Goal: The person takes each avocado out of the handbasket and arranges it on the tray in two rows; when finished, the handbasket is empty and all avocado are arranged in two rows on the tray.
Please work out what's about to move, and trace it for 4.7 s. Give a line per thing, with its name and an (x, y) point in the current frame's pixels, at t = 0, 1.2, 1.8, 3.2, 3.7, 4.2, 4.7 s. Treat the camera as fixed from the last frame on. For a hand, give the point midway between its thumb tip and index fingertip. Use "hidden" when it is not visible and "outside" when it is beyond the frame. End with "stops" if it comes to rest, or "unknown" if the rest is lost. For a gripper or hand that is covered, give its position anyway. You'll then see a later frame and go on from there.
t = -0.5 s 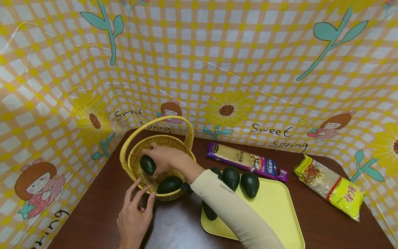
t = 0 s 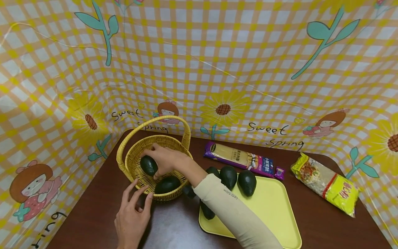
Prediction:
dark green avocado: (149, 165) (157, 170) (159, 173) (173, 175) (178, 177) (183, 179) (192, 182)
right hand: (159, 166) (166, 171) (168, 174) (182, 174) (187, 177) (192, 180) (200, 181)

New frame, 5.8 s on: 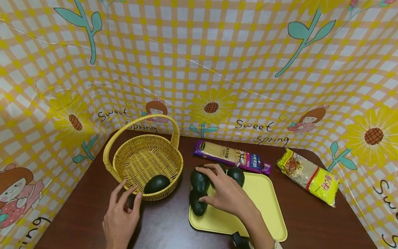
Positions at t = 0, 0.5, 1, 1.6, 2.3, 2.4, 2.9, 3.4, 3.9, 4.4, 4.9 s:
dark green avocado: (200, 182) (206, 184) (212, 187) (216, 189) (218, 196) stops
right hand: (208, 183) (214, 186) (219, 189) (222, 192) (225, 197) (225, 198) (225, 201) (225, 200) (225, 198) (221, 191) (214, 184)

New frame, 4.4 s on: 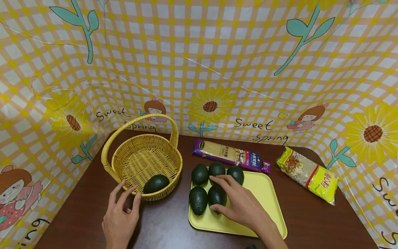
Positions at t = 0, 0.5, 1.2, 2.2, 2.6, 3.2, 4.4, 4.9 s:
right hand: (220, 190) (213, 183) (202, 181) (186, 182) (178, 184) (169, 181) (162, 178) (160, 176)

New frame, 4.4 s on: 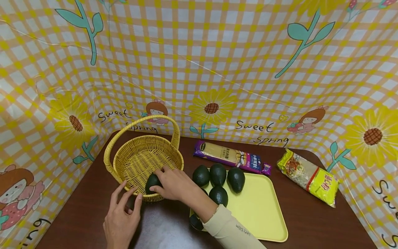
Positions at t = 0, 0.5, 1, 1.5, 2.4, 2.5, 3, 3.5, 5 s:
dark green avocado: (154, 183) (152, 181) (151, 179) (151, 177) (155, 172) (156, 172) (160, 172) (166, 172) (181, 178)
right hand: (164, 179) (161, 177) (160, 177) (160, 176) (164, 172) (164, 172) (168, 171) (174, 172) (188, 177)

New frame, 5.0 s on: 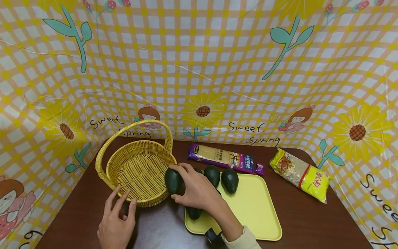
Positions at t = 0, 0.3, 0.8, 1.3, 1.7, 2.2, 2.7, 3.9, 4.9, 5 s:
dark green avocado: (174, 181) (178, 183) (187, 185) (192, 186) (197, 185) (205, 188) (212, 190) (227, 195) (232, 202) (232, 203)
right hand: (181, 179) (185, 181) (194, 183) (200, 184) (207, 185) (213, 187) (220, 189) (235, 195) (239, 200) (240, 201)

